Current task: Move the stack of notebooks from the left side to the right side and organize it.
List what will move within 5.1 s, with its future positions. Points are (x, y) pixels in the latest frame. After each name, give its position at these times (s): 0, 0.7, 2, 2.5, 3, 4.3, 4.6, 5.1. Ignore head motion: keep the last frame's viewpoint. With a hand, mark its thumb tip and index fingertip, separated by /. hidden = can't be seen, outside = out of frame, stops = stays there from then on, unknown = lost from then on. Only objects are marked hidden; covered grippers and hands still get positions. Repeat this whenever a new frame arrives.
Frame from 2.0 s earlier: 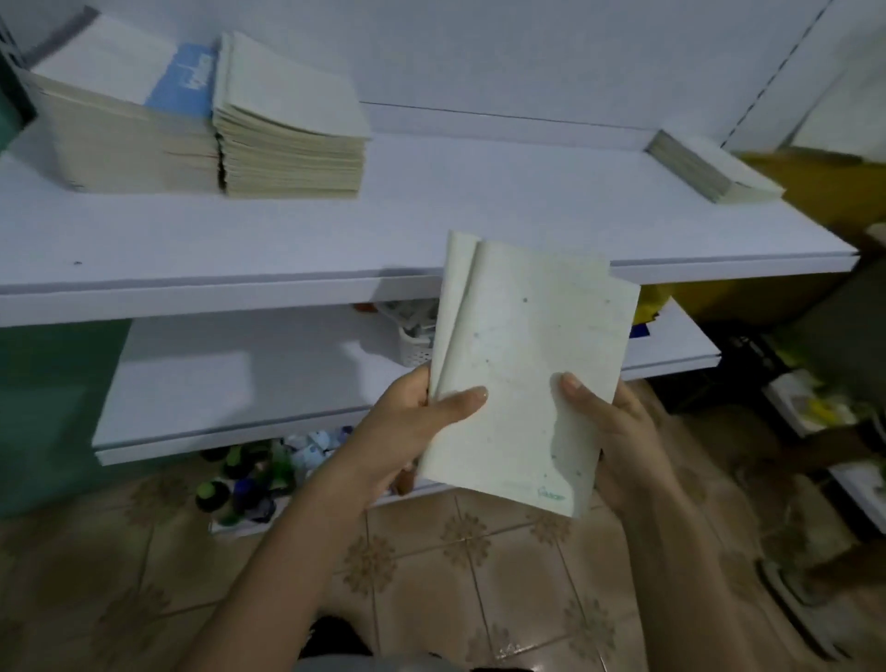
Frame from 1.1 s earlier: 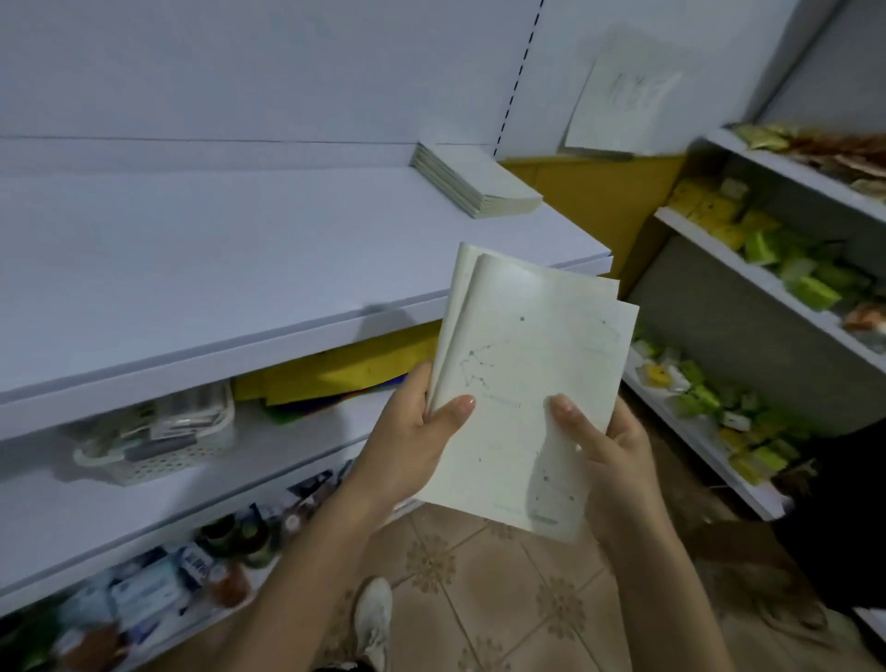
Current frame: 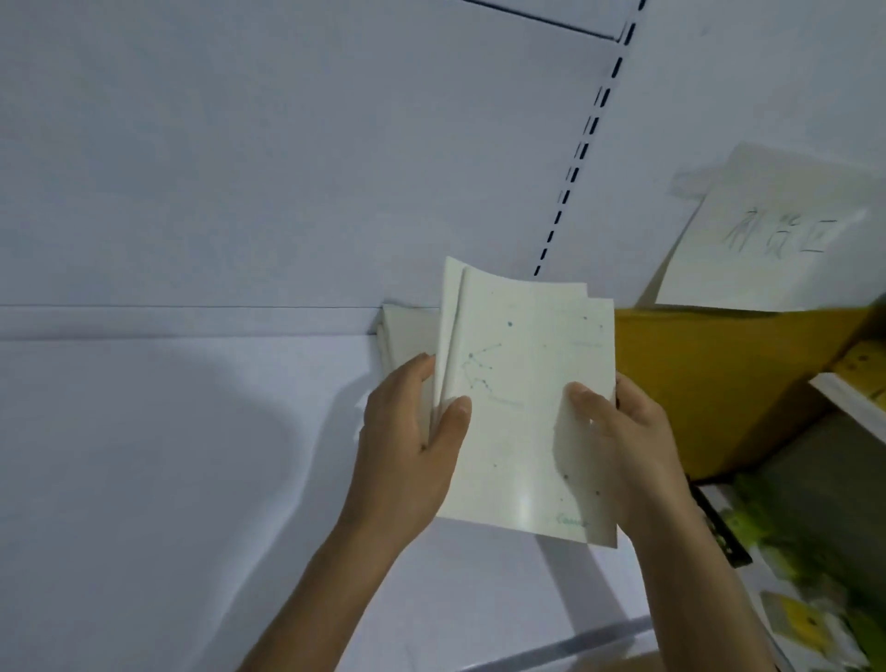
pair of cream constellation notebooks: (526, 405) (447, 383) (449, 371) (448, 372) (457, 338) stops
left hand: (467, 396)/(458, 353) (426, 360)/(402, 338) (439, 441)/(401, 392) (442, 441)/(396, 390) (420, 458)/(384, 411) unknown
right hand: (576, 389)/(570, 371) (491, 348)/(498, 322) (523, 432)/(521, 371) (519, 430)/(517, 377) (519, 432)/(537, 377) unknown

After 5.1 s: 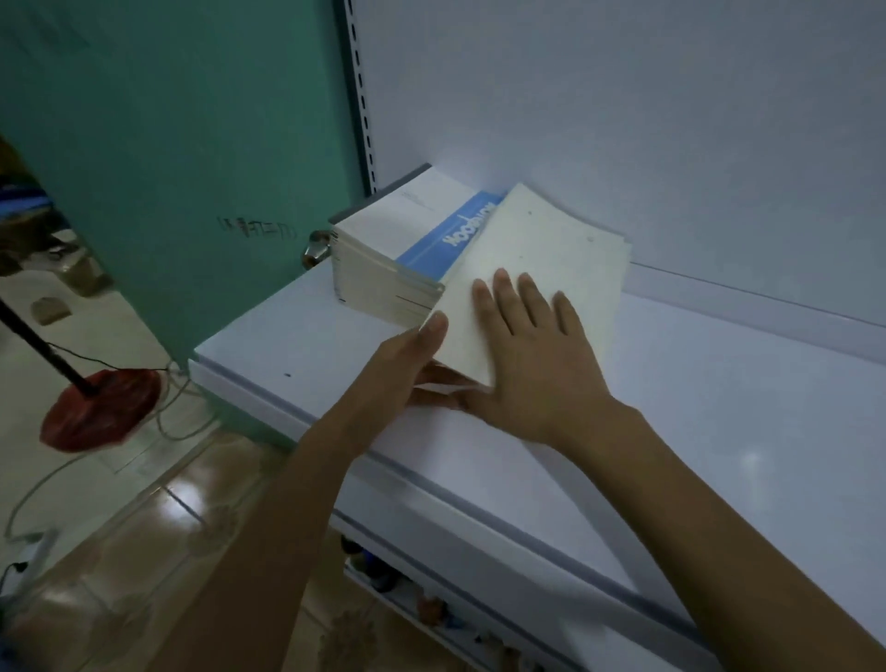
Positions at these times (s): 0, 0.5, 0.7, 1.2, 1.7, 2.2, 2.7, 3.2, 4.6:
cream notebook with pink constellations: (533, 284) (414, 318) (386, 300) (371, 287) (353, 294) (380, 300) (345, 321) hidden hidden
cream notebook with blue Virgo constellation: hidden (469, 241) (469, 241) (493, 266) (351, 272) (368, 303) (306, 338) hidden hidden
left hand: (449, 309)/(470, 323) (384, 333)/(409, 326) (355, 306)/(369, 300) (344, 299)/(362, 287) (352, 303)/(379, 301) (370, 324)/(372, 314) (319, 358)/(345, 335) unknown
right hand: (443, 386)/(480, 278) (332, 424)/(383, 316) (388, 275)/(439, 254) (536, 315)/(533, 326) (349, 367)/(378, 338) (372, 384)/(392, 374) (430, 397)/(502, 378) unknown

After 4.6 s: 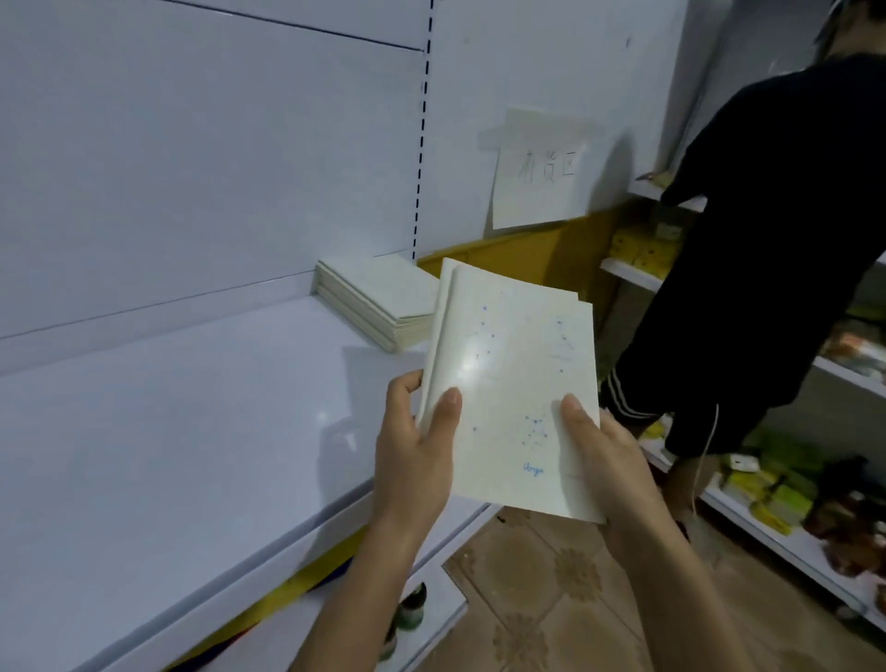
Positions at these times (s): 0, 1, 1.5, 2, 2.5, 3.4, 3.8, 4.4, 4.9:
cream notebook with pink constellations: (498, 385) (406, 274) hidden hidden hidden hidden hidden hidden hidden
cream notebook with blue Virgo constellation: (515, 391) (396, 295) (382, 298) (387, 288) (383, 292) (395, 262) stops
left hand: (456, 388)/(440, 376) (446, 288)/(357, 263) (438, 306)/(354, 274) (429, 301)/(354, 279) (427, 307)/(359, 278) outside unknown
right hand: (565, 395)/(545, 390) (418, 270)/(416, 269) (421, 255)/(412, 258) (448, 299)/(436, 276) (445, 299)/(437, 276) outside/(162, 570) unknown

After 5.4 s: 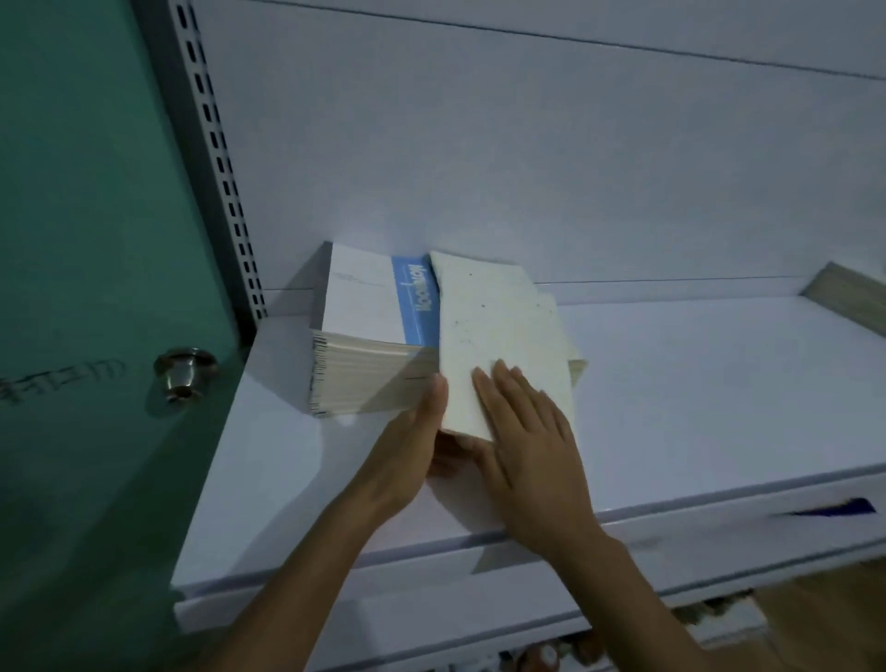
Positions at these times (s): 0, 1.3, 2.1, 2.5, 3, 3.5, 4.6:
cream constellation notebook: (501, 346) (391, 344) (446, 350) outside outside outside outside
cream notebook with green Cancer constellation: (565, 339) (422, 374) (508, 408) outside outside outside outside
left hand: (443, 371)/(481, 405) (375, 412)/(388, 401) (397, 468)/(425, 449) outside outside outside outside
right hand: (472, 432)/(483, 374) (377, 469)/(383, 450) (536, 495)/(529, 442) outside unknown

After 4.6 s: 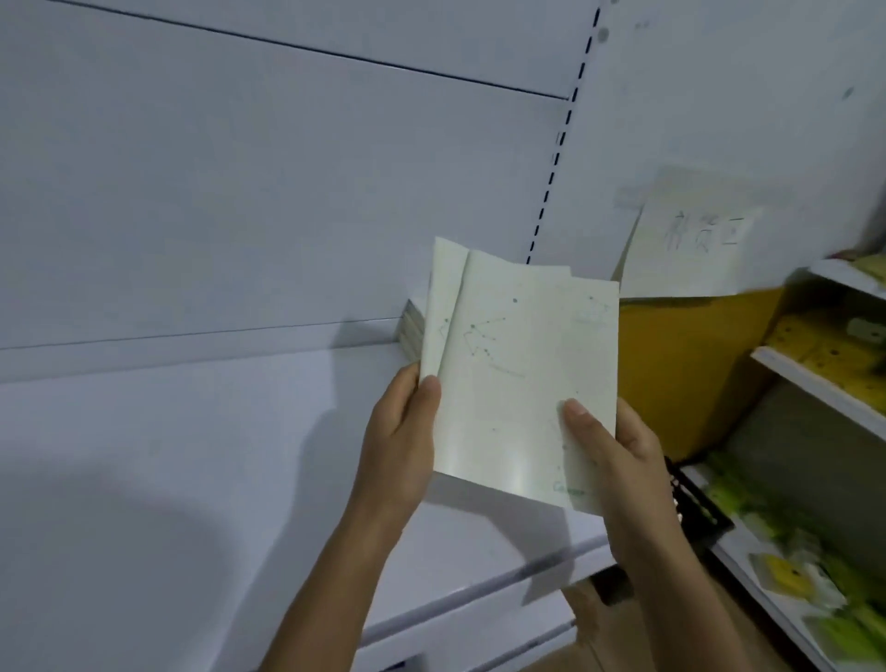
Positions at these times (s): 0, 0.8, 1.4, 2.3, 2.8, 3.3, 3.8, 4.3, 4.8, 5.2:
cream notebook with green Cancer constellation: (529, 381) (474, 352) (487, 347) (476, 331) stops
left hand: (431, 374)/(458, 374) (444, 332)/(479, 324) (534, 387)/(444, 336) (503, 395)/(430, 352) outside unknown
right hand: (571, 404)/(566, 387) (509, 346)/(499, 332) (536, 379)/(524, 331) (538, 404)/(553, 339) outside unknown

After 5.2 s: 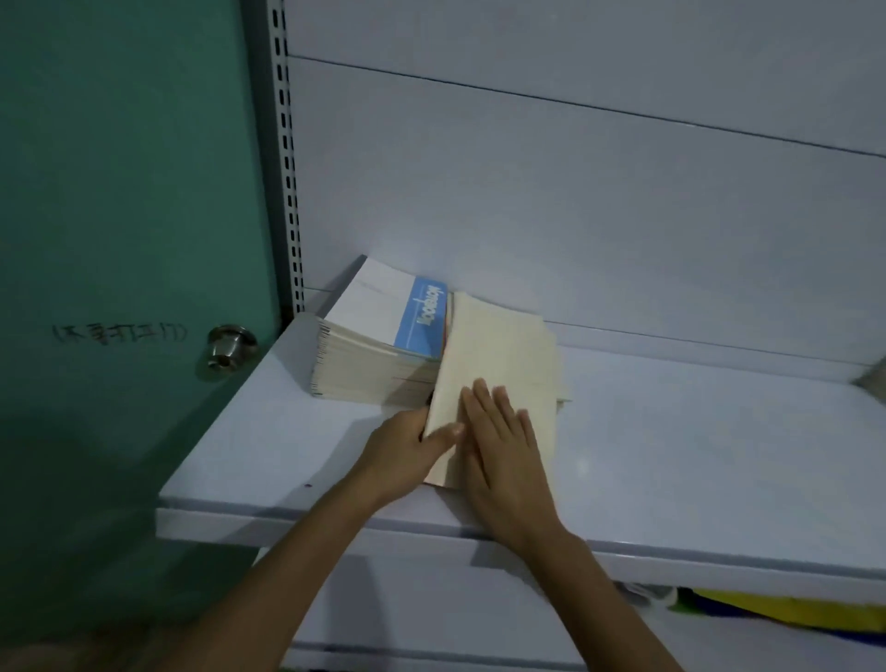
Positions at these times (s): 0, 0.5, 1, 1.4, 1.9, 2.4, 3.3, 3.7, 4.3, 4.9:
beige notebook: (496, 388) (389, 363) (377, 351) (368, 374) (775, 544) outside outside outside outside hidden
cream notebook with red constellations: hidden (508, 353) (412, 375) (407, 400) outside hidden outside outside outside outside
left hand: (459, 420)/(462, 419) (333, 391)/(337, 387) (363, 396)/(356, 396) (354, 412)/(352, 413) (803, 654)/(780, 600) unknown
right hand: (466, 435)/(464, 385) (480, 402)/(487, 366) (338, 480)/(361, 430) (446, 450)/(485, 410) outside unknown

